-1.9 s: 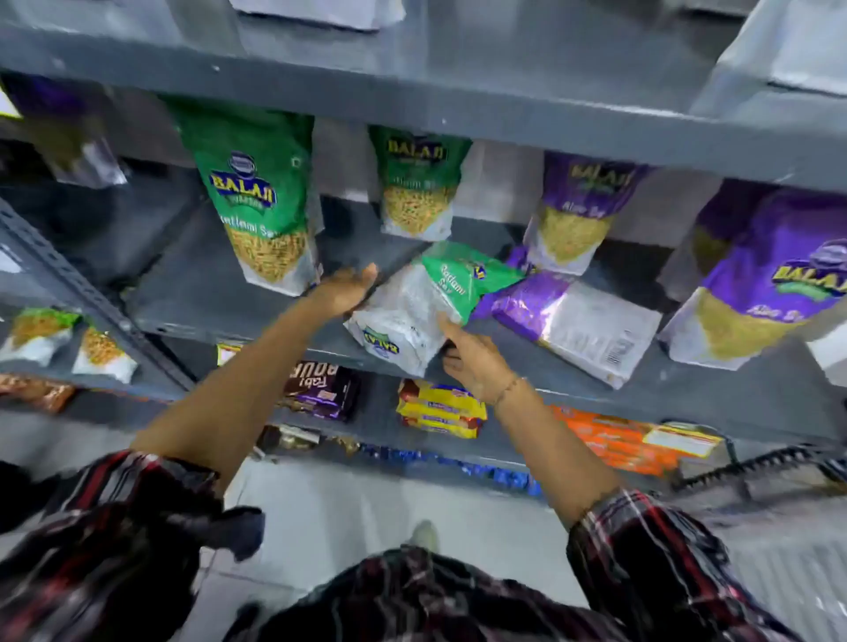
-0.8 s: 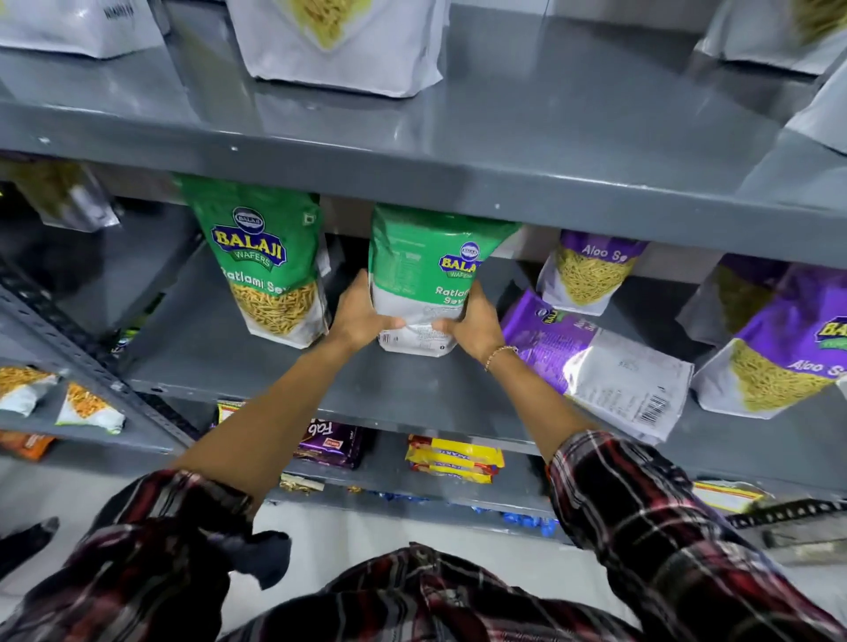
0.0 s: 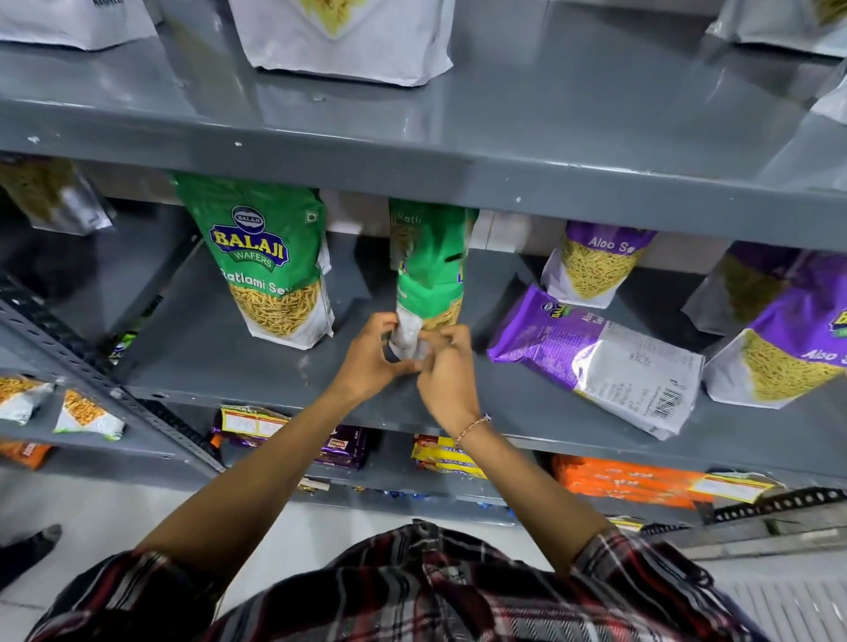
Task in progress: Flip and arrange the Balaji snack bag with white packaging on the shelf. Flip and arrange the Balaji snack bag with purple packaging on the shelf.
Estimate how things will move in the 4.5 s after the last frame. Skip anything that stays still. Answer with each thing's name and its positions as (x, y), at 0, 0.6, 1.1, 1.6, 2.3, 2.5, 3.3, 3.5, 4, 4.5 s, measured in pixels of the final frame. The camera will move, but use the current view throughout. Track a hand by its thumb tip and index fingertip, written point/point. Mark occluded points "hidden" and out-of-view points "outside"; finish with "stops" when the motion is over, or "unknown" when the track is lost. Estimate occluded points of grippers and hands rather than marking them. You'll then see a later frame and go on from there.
purple Balaji Aloo Sev bag: (598, 361) (598, 361) (598, 361) (596, 360) (608, 337) (632, 312) (665, 312) (660, 316) (636, 302) (641, 316)
left hand: (427, 365)/(407, 325) (422, 349)/(405, 312) (394, 318)/(395, 297) (481, 389)/(483, 396) (570, 355)/(568, 342) (591, 315)/(593, 309) (657, 382)/(646, 360) (636, 373)/(605, 342) (573, 325)/(570, 312) (610, 392)/(567, 343)
right hand: (432, 359)/(421, 343) (451, 314)/(468, 256) (438, 322)/(463, 283) (604, 311)/(610, 305) (650, 355)/(652, 346) (646, 355)/(643, 324) (636, 384)/(657, 370) (602, 406)/(607, 370) (620, 373)/(648, 331) (623, 391)/(635, 349)

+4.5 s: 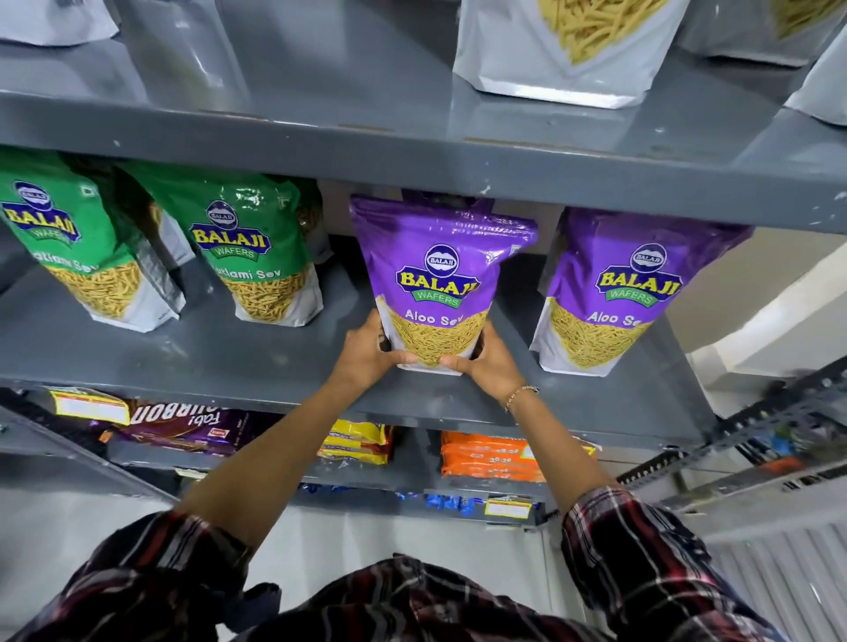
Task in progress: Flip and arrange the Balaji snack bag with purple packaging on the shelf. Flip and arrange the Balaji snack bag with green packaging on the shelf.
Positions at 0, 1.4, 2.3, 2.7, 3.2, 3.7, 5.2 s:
green Balaji Ratlami Sev bag: (244, 246) (244, 246) (244, 246) (244, 246) (247, 239) (211, 286) (66, 324)
purple Balaji Aloo Sev bag: (437, 285) (430, 328) stops
purple Balaji Aloo Sev bag: (625, 291) (608, 290) (620, 365) stops
left hand: (423, 360)/(398, 317) (563, 348)/(541, 335) (535, 432)/(524, 412) (267, 387)/(264, 391) (232, 291)/(224, 272) (212, 334)/(207, 318) (57, 303)/(41, 273)
right hand: (435, 359)/(460, 321) (626, 367)/(638, 340) (628, 447)/(632, 447) (301, 439)/(303, 439) (290, 313)/(317, 288) (276, 343)/(292, 327) (98, 308)/(130, 282)

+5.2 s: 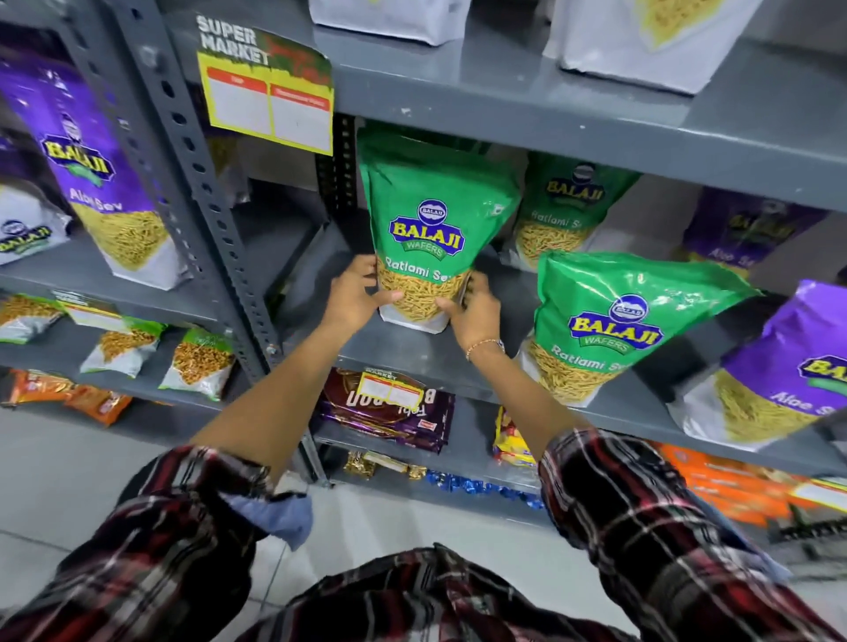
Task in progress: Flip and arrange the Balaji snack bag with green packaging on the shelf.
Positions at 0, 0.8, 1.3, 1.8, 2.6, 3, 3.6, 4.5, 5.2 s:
green Balaji Ratlami Sev bag: (606, 327) (606, 327) (606, 327) (606, 327) (606, 327) (607, 338) (633, 320) (633, 320) (602, 332)
green Balaji Ratlami Sev bag: (427, 236) (401, 268) (400, 269) (395, 270) (397, 267) (396, 272) (397, 272) (384, 266) (376, 273)
left hand: (402, 295)/(379, 266) (382, 344)/(349, 291) (397, 366)/(376, 320) (392, 368)/(377, 321) (381, 368)/(357, 354) (407, 371)/(368, 351) (379, 369)/(363, 338) (366, 362)/(352, 328) (568, 399)/(533, 344)
right hand: (440, 304)/(462, 283) (406, 327)/(459, 293) (485, 210)/(481, 183) (390, 178)/(392, 169) (520, 235)/(551, 203) (624, 297)/(637, 256) (435, 224)/(439, 185) (412, 198)/(419, 178) (613, 268)/(609, 245)

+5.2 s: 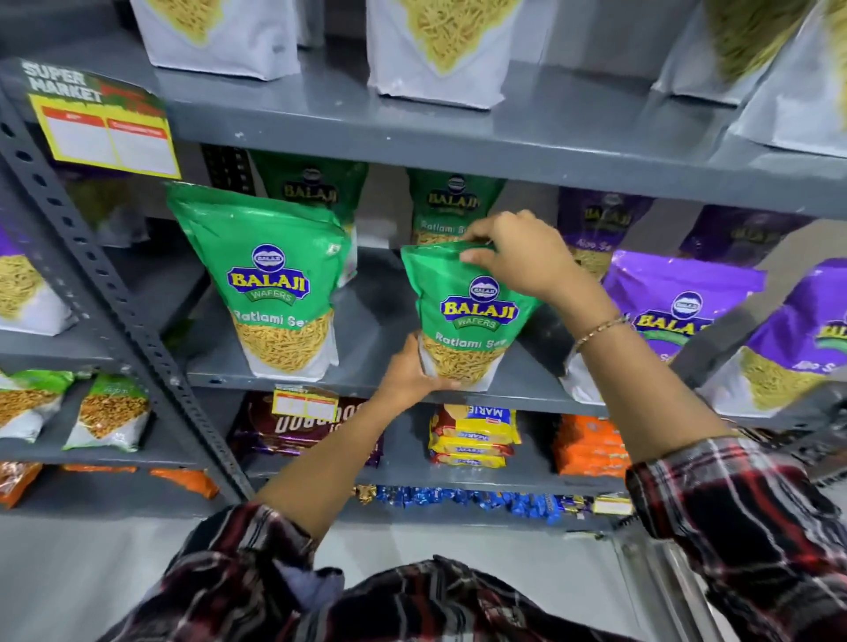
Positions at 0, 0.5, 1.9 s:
green Balaji Ratlami Sev bag: (470, 315) (465, 310) (451, 312)
purple Balaji Aloo Sev bag: (678, 315) (678, 315) (622, 321)
left hand: (462, 383)/(430, 339) (451, 382)/(427, 347) (629, 400)/(577, 361)
right hand: (459, 256)/(458, 238) (506, 255)/(516, 232) (727, 255)/(716, 246)

